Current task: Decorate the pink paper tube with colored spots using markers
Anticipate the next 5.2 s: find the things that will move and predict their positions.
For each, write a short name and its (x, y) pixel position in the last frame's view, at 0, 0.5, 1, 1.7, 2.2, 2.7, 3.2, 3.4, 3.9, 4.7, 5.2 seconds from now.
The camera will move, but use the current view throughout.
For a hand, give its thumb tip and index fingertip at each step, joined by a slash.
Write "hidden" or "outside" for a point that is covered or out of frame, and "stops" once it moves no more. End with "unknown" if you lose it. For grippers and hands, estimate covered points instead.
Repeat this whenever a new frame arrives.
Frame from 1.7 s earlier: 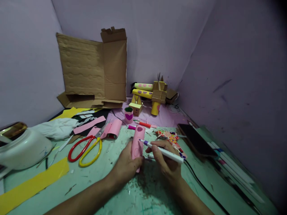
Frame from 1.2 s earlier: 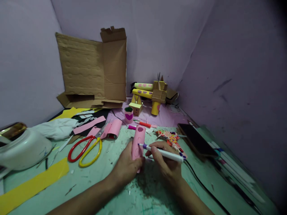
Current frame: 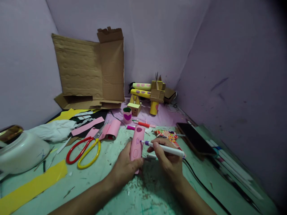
white marker with purple tip: (164, 149) (162, 149) (167, 147) (162, 146) (162, 152) (159, 152) (158, 152) (158, 152) (159, 153) stops
left hand: (146, 158)/(144, 145) (146, 159)/(144, 147) (148, 159)/(144, 145) (146, 155)/(141, 147) (143, 152)/(138, 148) (144, 153)/(139, 148) (146, 151)/(139, 147) (146, 151)/(138, 147) (145, 151)/(138, 148) stops
right hand: (153, 144)/(150, 147) (153, 144)/(149, 147) (158, 142)/(155, 140) (152, 143)/(152, 135) (151, 150)/(148, 144) (148, 149)/(145, 145) (148, 148)/(143, 145) (149, 149)/(144, 147) stops

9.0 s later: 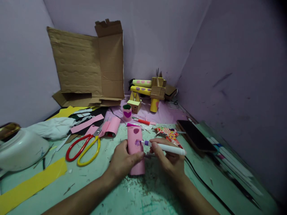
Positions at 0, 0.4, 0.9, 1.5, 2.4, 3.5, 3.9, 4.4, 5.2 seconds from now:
left hand: (144, 152)/(139, 145) (144, 151)/(139, 146) (144, 151)/(138, 146) (145, 158)/(140, 145) stops

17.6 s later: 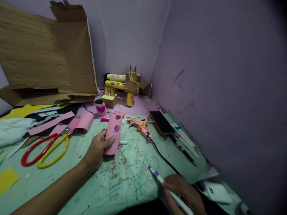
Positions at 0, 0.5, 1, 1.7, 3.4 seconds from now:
white marker with purple tip: (171, 191) (170, 191) (171, 191) (173, 189) (179, 170)
left hand: (120, 137)/(117, 133) (120, 137)/(117, 134) (118, 135)/(115, 133) (115, 133)/(111, 132) (118, 136)/(116, 135)
right hand: (169, 190)/(167, 185) (170, 191)/(166, 186) (170, 192)/(166, 187) (174, 190)/(170, 183) (173, 168)/(173, 163)

